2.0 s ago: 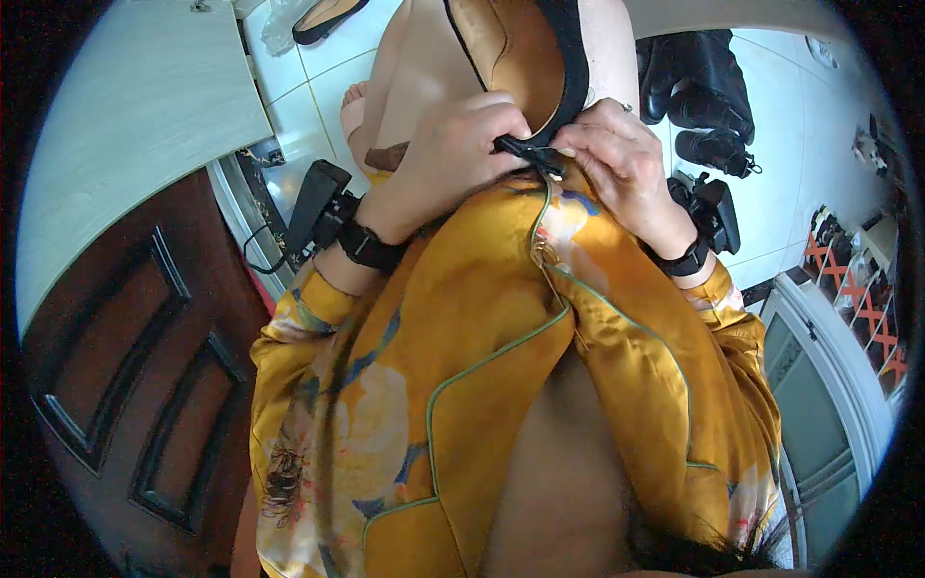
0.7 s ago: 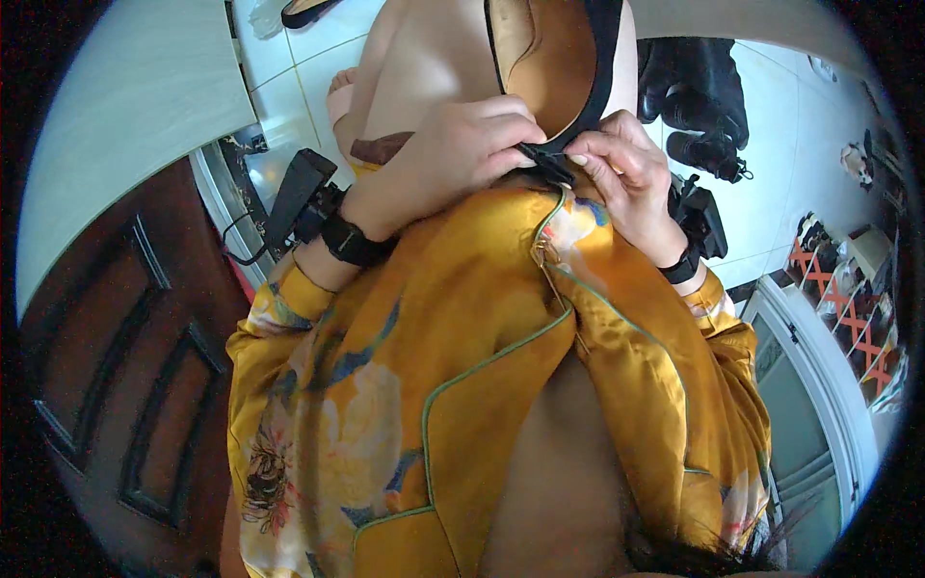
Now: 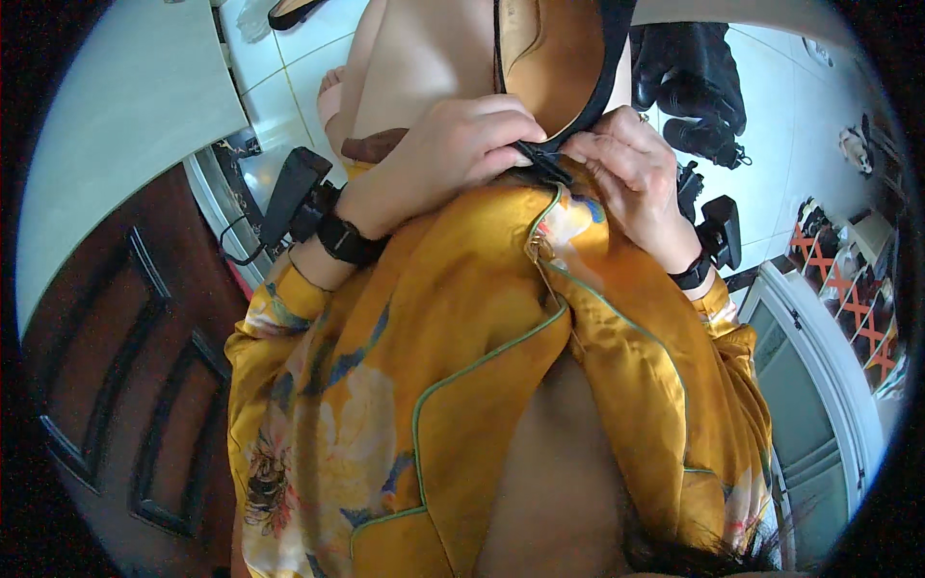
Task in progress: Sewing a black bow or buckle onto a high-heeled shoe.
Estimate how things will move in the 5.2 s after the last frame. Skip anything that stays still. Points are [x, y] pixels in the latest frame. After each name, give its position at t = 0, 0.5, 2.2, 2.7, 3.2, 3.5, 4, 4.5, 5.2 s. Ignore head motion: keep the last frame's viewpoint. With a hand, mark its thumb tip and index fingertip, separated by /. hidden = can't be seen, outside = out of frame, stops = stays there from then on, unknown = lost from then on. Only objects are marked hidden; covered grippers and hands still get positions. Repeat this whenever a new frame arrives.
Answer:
black high-heeled shoe with bow: [558, 72] [551, 66] [542, 7] outside outside outside outside outside outside
dark slipper: hidden hidden [340, 323] [340, 323] [340, 323] [340, 323] [344, 323] [296, 336] [252, 364]
left hand: [521, 156]/[531, 137] [519, 150]/[528, 135] [164, 442]/[197, 497] [172, 427]/[185, 470] [367, 337]/[372, 340] [366, 301]/[355, 303] [401, 305]/[392, 306] [331, 328]/[326, 331] [328, 320]/[323, 323]
right hand: [589, 159]/[576, 146] [569, 156]/[561, 146] [583, 108]/[566, 69] [614, 86]/[585, 48] [645, 34]/[627, 1] [659, 40]/[642, 4] [647, 65]/[631, 28] [654, 67]/[635, 30] [651, 67]/[627, 31]

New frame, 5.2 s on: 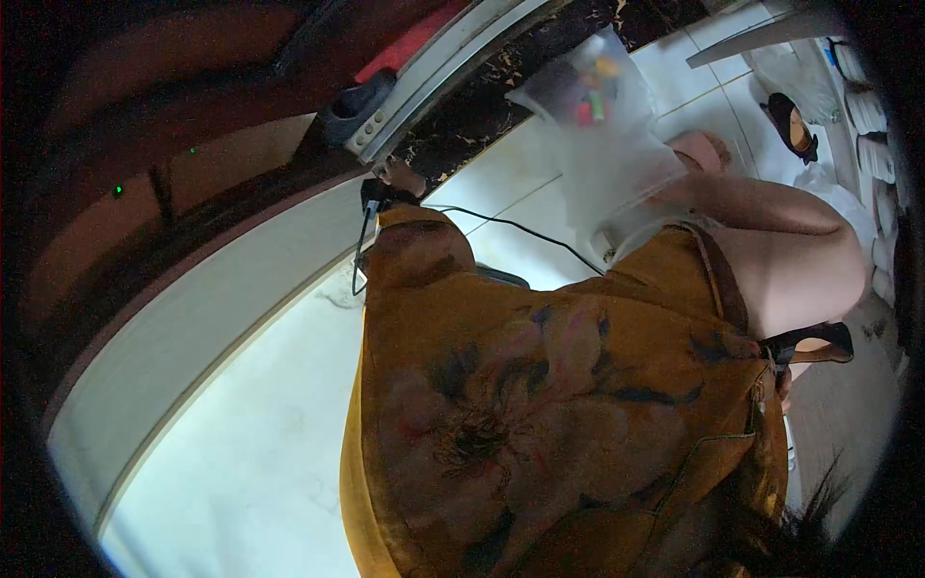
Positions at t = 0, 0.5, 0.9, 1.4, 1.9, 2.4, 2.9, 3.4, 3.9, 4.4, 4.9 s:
black high-heeled shoe with bow: [809, 345] [806, 334] [828, 360] [822, 317] [815, 344] [816, 325] [814, 317] [808, 318] stops
left hand: [417, 165]/[407, 159] [644, 168]/[639, 140] [850, 363]/[837, 313] [786, 317]/[805, 282] [776, 337]/[815, 330] [781, 323]/[792, 326] [776, 328]/[784, 330] [772, 326]/[782, 328] [775, 333]/[785, 332] [772, 330]/[781, 331] [770, 333]/[777, 331]
right hand: [765, 379]/[778, 358] [776, 385]/[788, 361] [808, 380]/[819, 360] [796, 365]/[812, 353] [774, 366]/[782, 366] [776, 354]/[784, 351] stops

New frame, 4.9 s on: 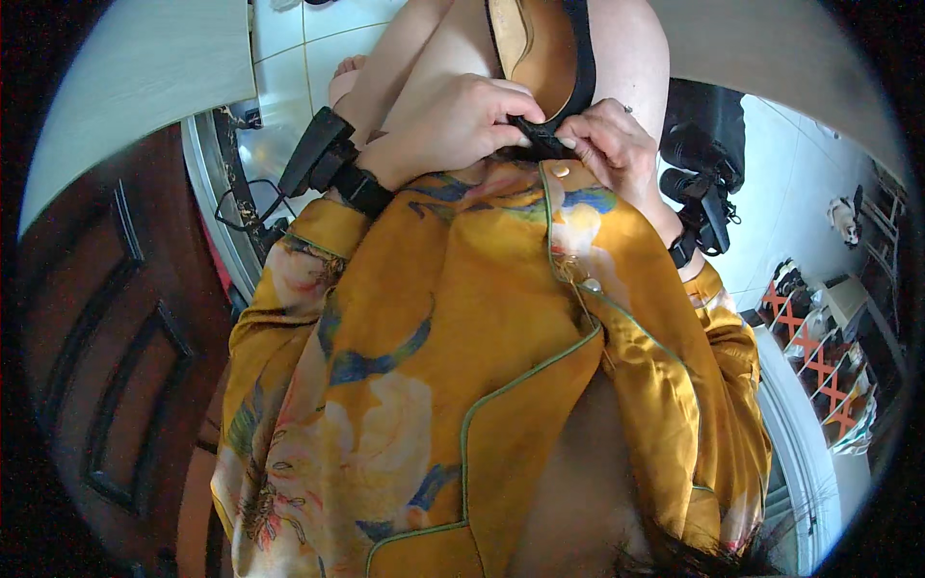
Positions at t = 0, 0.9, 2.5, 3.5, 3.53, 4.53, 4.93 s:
black high-heeled shoe with bow: [541, 64] [540, 66] [574, 33] [585, 72] [576, 71] [599, 94] [590, 103]
left hand: [521, 139]/[529, 123] [516, 132]/[529, 114] [557, 101]/[571, 80] [538, 136]/[553, 104] [537, 142]/[547, 106] [568, 151]/[571, 140] [558, 163]/[560, 155]
right hand: [568, 138]/[567, 129] [577, 142]/[575, 133] [597, 127]/[600, 115] [583, 141]/[586, 132] [582, 144]/[585, 135] [598, 160]/[602, 152] [593, 171]/[597, 159]

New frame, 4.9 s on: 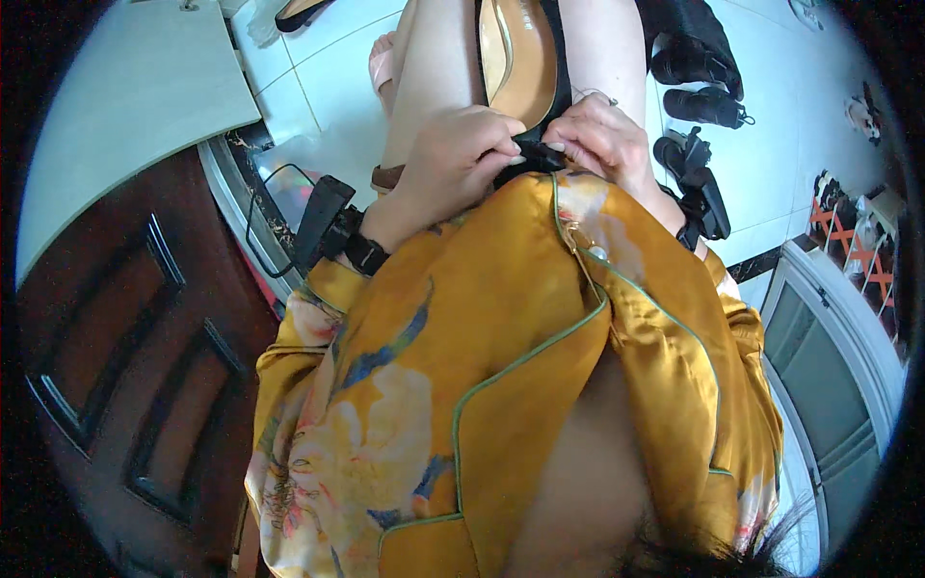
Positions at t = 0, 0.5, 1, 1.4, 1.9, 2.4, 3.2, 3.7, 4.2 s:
black high-heeled shoe with bow: [522, 72] [516, 76] [513, 80] [511, 89] [509, 90] [511, 85] [511, 91] [508, 93] [500, 78]
left hand: [511, 154]/[507, 145] [511, 155]/[500, 149] [501, 154]/[493, 148] [499, 164]/[489, 158] [500, 161]/[495, 152] [505, 153]/[497, 143] [501, 164]/[493, 157] [502, 164]/[495, 160] [495, 169]/[489, 161]

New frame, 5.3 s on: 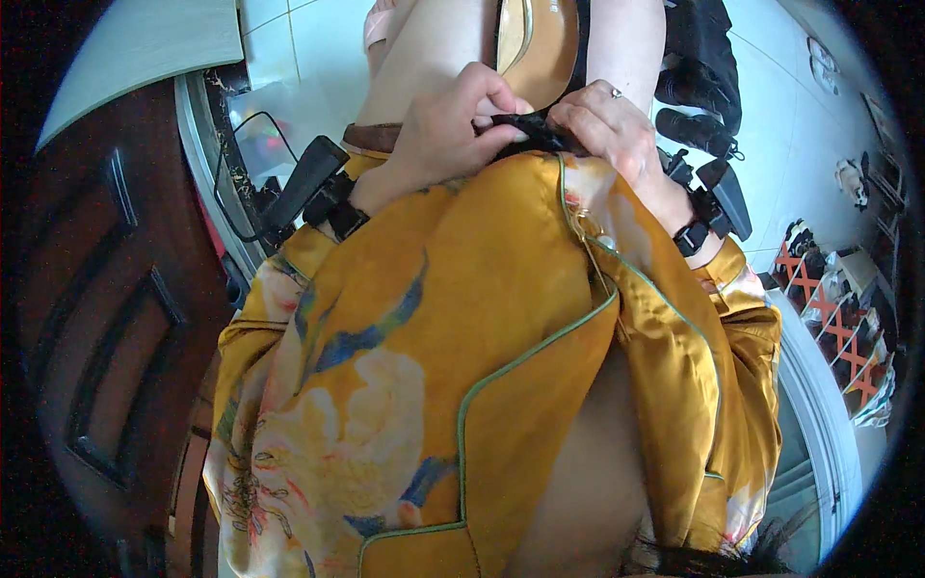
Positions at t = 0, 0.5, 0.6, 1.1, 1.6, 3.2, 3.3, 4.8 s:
black high-heeled shoe with bow: [539, 61] [544, 65] [543, 59] [535, 68] [545, 72] [528, 57] [529, 58] [533, 25]
left hand: [513, 140]/[502, 104] [519, 129]/[510, 84] [519, 129]/[510, 83] [511, 139]/[502, 93] [519, 152]/[507, 106] [504, 139]/[501, 88] [503, 138]/[502, 88] [517, 116]/[542, 54]
right hand: [568, 144]/[558, 115] [566, 144]/[568, 126] [573, 137]/[576, 123] [564, 156]/[561, 123] [565, 163]/[560, 143] [566, 146]/[568, 137] [567, 145]/[568, 136] [502, 130]/[500, 115]

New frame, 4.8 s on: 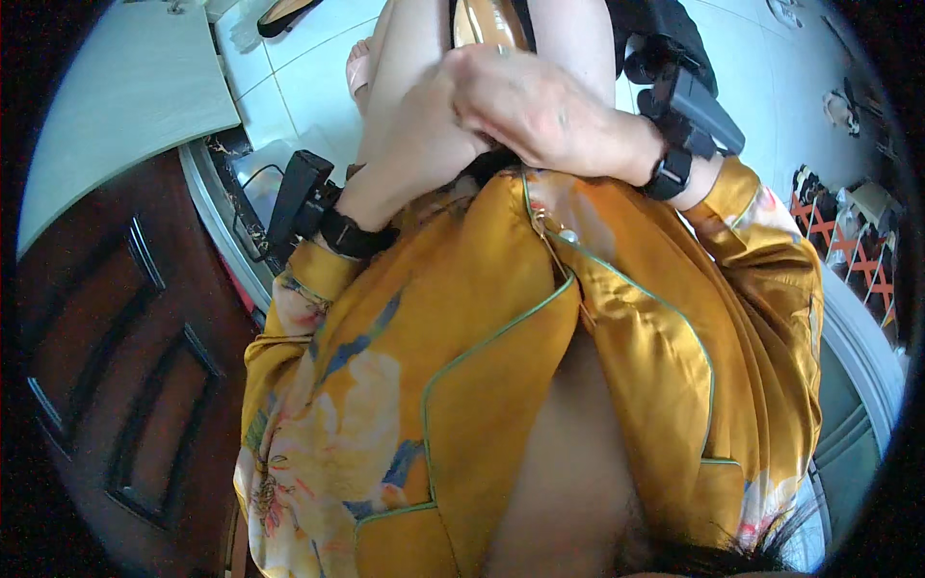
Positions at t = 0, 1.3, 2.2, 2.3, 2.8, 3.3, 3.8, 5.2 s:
black high-heeled shoe with bow: [488, 32] [515, 71] outside outside [509, 9] [540, 13] [552, 20] [550, 42]
left hand: [496, 114]/[501, 54] [505, 152]/[514, 114] [425, 73]/[441, 49] outside outside [421, 15]/[436, 21] [434, 27]/[446, 27] [458, 52]/[464, 54]

